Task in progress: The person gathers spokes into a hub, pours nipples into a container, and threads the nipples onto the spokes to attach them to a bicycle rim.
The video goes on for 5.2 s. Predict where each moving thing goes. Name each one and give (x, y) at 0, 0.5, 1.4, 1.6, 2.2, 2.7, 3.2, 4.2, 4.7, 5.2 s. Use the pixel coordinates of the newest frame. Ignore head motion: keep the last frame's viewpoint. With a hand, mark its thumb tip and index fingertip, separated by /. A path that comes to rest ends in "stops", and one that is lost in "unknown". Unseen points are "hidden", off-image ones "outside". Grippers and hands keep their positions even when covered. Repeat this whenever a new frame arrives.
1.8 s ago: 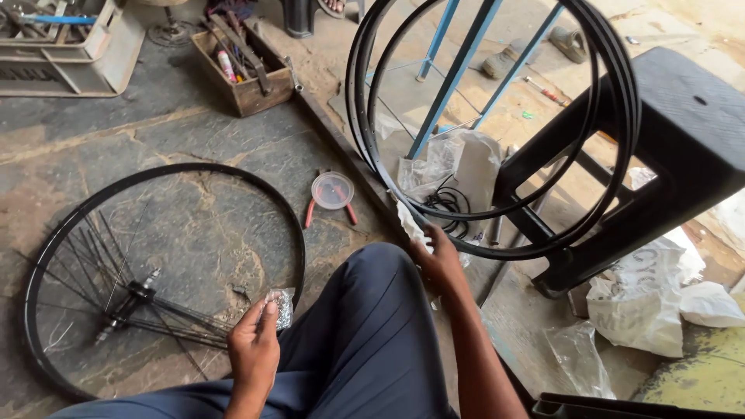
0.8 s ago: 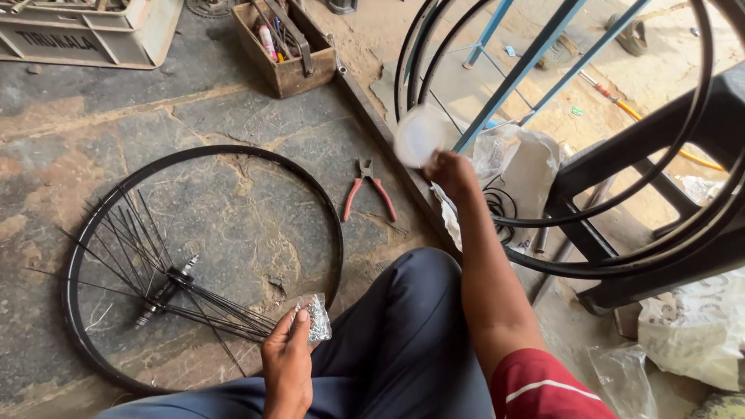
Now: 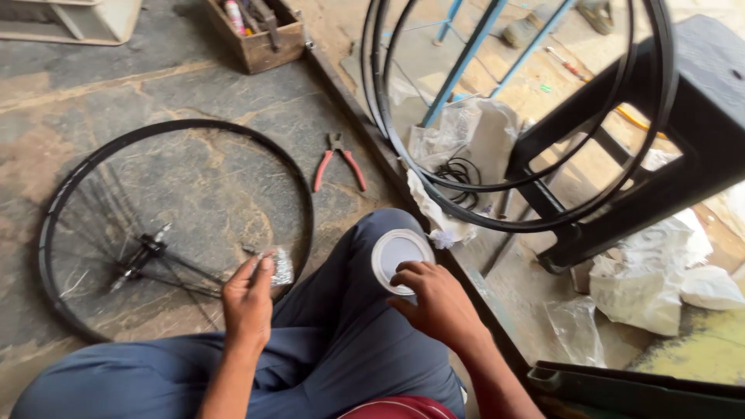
small plastic packet for spoke nipples: (278, 267) (293, 261) (302, 266) (306, 266) (303, 268) stops
left hand: (266, 260)/(272, 251) (284, 262)/(292, 252) (292, 272)/(290, 266) (294, 277)/(294, 266) (296, 285)/(297, 274) (294, 281)/(298, 273) (291, 283)/(295, 273) (293, 284)/(290, 276) (295, 284)/(290, 276) (290, 282)/(286, 266)
right hand: (390, 307)/(392, 290) (285, 288)/(282, 249) (296, 281)/(290, 264) (297, 279)/(289, 265) (295, 285)/(287, 273) stops

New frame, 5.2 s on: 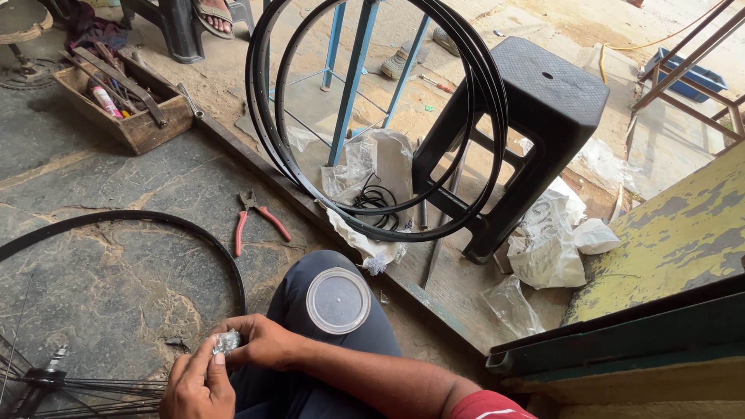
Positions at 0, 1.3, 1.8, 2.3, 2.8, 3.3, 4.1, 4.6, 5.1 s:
round clear plastic lid: (339, 300) (339, 300) (339, 300) (339, 300) (339, 300) (339, 300) (335, 309) (324, 309) (329, 309)
small plastic packet for spoke nipples: (227, 341) (231, 344) (229, 346) (231, 341) (362, 283) (357, 294) (350, 299) (333, 297) (334, 297)
left hand: (218, 357)/(210, 341) (230, 362)/(220, 347) (213, 363)/(219, 346) (201, 346)/(193, 334) (221, 358)/(217, 346) (324, 360)/(323, 333) (323, 363)/(324, 337) (311, 363)/(313, 334) (316, 363)/(317, 334)
right hand: (221, 360)/(210, 348) (225, 366)/(215, 354) (224, 368)/(210, 354) (228, 361)/(213, 346) (364, 302)/(350, 279) (360, 309)/(360, 281) (354, 311)/(353, 286) (339, 306)/(340, 282) (333, 302)/(337, 282)

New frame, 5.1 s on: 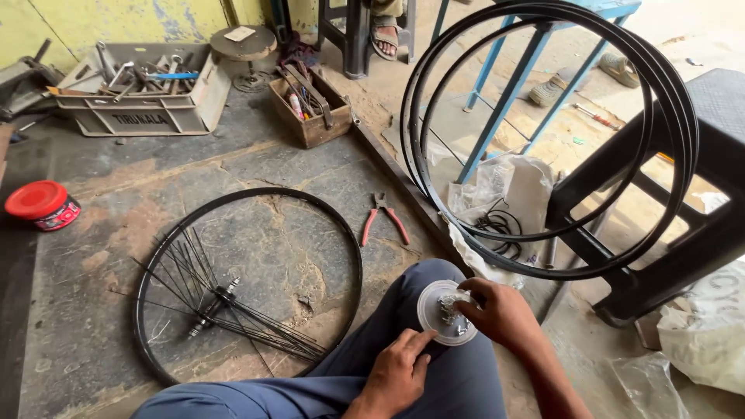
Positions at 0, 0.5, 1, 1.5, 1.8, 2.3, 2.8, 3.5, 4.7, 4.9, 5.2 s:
small plastic packet for spoke nipples: (456, 303) (456, 303) (454, 303) (452, 317) (456, 311) (456, 312) (454, 310) (453, 310) (477, 290) (476, 285) (470, 291)
right hand: (456, 307)/(462, 290) (448, 310)/(457, 291) (446, 313)/(453, 292) (443, 326)/(440, 305) (449, 317)/(445, 300) (447, 315)/(445, 304) (450, 317)/(448, 299) (459, 311)/(460, 302) (483, 290)/(485, 292) (484, 291)/(496, 292) (474, 297)/(489, 296)

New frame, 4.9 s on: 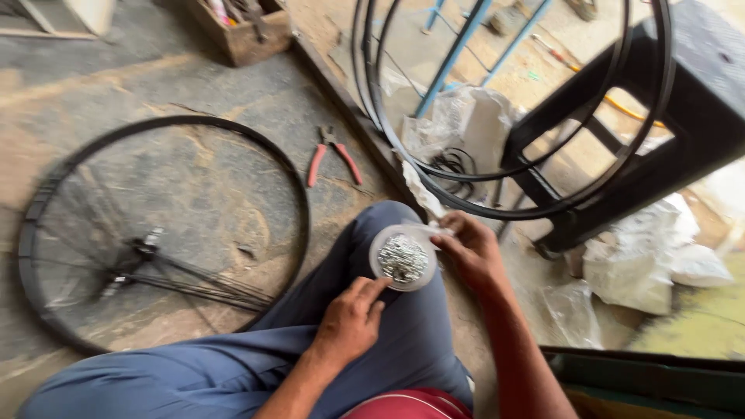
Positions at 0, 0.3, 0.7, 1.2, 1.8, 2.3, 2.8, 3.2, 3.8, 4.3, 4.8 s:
round clear plastic lid: (403, 257) (397, 261) (397, 261) (397, 261) (400, 265) (406, 265) (384, 161) (343, 182) (347, 188) (339, 192) (339, 192)
small plastic packet for spoke nipples: (428, 233) (422, 239) (418, 234) (419, 233) (473, 268) (517, 296) hidden hidden hidden hidden hidden
left hand: (380, 305)/(387, 280) (375, 306)/(381, 282) (373, 307)/(380, 281) (374, 311)/(381, 284) (377, 312)/(385, 287) (380, 315)/(383, 280) (222, 187)/(224, 175) (101, 203)/(102, 193) (46, 245)/(48, 236) (61, 248)/(18, 287) (107, 231)/(32, 228)
right hand: (435, 238)/(447, 239) (424, 244)/(440, 243) (423, 240)/(430, 241) (427, 236)/(427, 226) (476, 239)/(477, 238) (433, 256)/(431, 252) (409, 155)/(406, 154) (359, 168)/(356, 170) (356, 169)/(361, 163) (231, 288)/(236, 250) (217, 315)/(208, 277)

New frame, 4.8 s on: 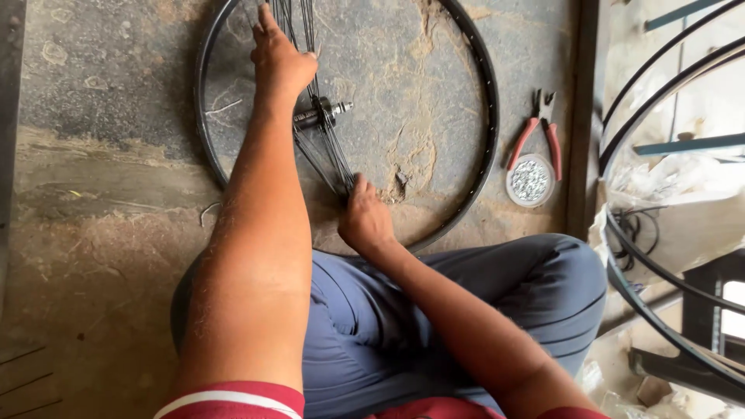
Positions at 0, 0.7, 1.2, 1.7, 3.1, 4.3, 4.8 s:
bicycle hub with spokes: (318, 115) (366, 96) (357, 89) (353, 72) (363, 72) (371, 78) (368, 77)
left hand: (312, 56)/(255, 1) (287, 13)/(276, 43) outside outside (347, 111)/(348, 107) stops
right hand: (348, 211)/(363, 171) (415, 191)/(410, 186) (403, 205)/(400, 197) (373, 195)/(373, 195) (404, 146)/(407, 138) (415, 136)/(416, 125) (427, 136)/(425, 134)

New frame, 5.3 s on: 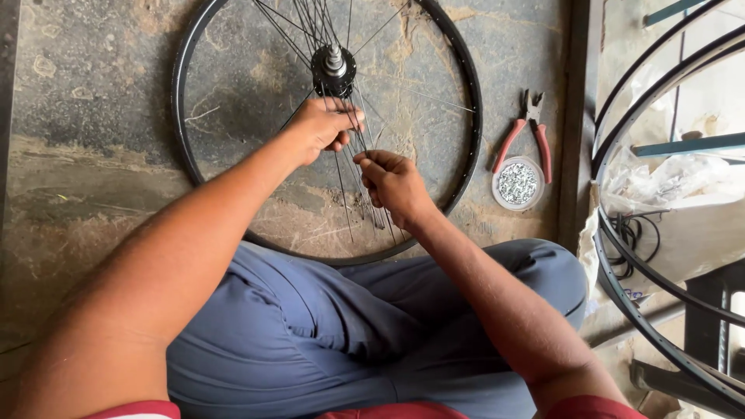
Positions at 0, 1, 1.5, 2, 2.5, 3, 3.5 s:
bicycle hub with spokes: (333, 70) (344, 72) (342, 69) (352, 74) (349, 88) (350, 76) (332, 70)
black bicycle rim: (327, 112) (327, 112) (327, 112) (327, 112) (361, 108) (354, 70) (440, 154)
left hand: (361, 114)/(357, 118) (361, 126)/(357, 126) (356, 115)/(339, 124) (383, 190)/(398, 179) (393, 187)/(404, 185) (396, 180)/(406, 180) (397, 161)/(402, 161)
right hand: (363, 162)/(354, 163) (352, 170)/(372, 146) (366, 168)/(361, 162) (452, 178)/(476, 203) (500, 151)/(496, 163) (520, 128)/(503, 161) (641, 162)/(583, 179)

